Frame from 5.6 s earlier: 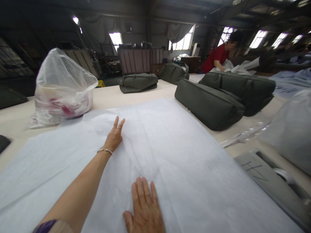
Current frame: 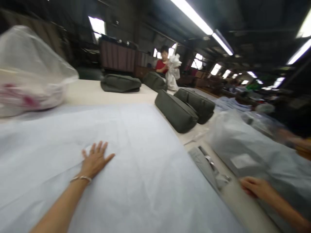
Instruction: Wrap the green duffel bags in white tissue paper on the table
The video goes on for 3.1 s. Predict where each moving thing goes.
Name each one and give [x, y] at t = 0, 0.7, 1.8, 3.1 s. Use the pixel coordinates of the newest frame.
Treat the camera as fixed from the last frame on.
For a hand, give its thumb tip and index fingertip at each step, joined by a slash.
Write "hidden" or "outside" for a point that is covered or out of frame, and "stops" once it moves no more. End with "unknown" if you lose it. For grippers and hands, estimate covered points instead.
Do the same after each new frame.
piece of clear tape: hidden [107, 115] [110, 116] [106, 128]
left hand: [108, 155]/[103, 145] [110, 156]/[103, 146] [110, 156]/[103, 145] [89, 214]/[96, 187]
right hand: [224, 171]/[232, 177] [105, 126]/[109, 127] [104, 124]/[110, 118] [138, 219]/[132, 188]

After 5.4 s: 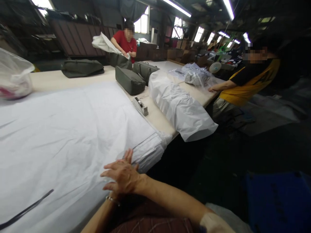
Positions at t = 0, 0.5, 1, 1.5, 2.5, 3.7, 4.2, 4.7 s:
stack of white tissue paper: [109, 120] [109, 120] [114, 119] [114, 119] [116, 118] [114, 117] [116, 119] [115, 116]
right hand: [104, 185]/[103, 176] [158, 155]/[159, 157] [156, 150]/[157, 152] unknown

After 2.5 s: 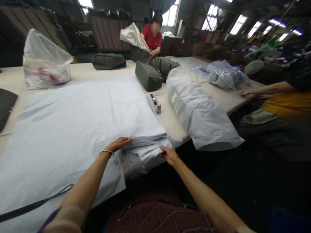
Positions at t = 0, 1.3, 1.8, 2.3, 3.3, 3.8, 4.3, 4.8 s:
stack of white tissue paper: [130, 111] [129, 109] [130, 111] [129, 109] [129, 110] [129, 113] [132, 120] [133, 119]
left hand: [132, 141]/[129, 145] [132, 145]/[133, 148] [134, 153]/[135, 152] [132, 149]/[133, 148] [136, 152]/[133, 149] unknown
right hand: [160, 146]/[161, 146] [167, 148]/[167, 148] unknown

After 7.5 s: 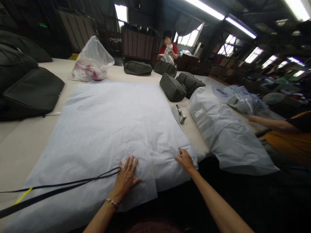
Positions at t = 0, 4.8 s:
right hand: [177, 156]/[179, 149] [183, 113]/[183, 115]

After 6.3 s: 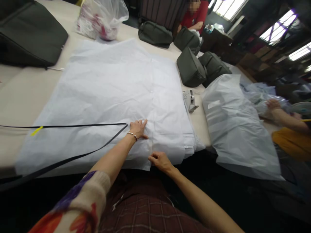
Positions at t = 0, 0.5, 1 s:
left hand: [148, 138]/[146, 120] [149, 138]/[147, 120] [145, 151]/[144, 132]

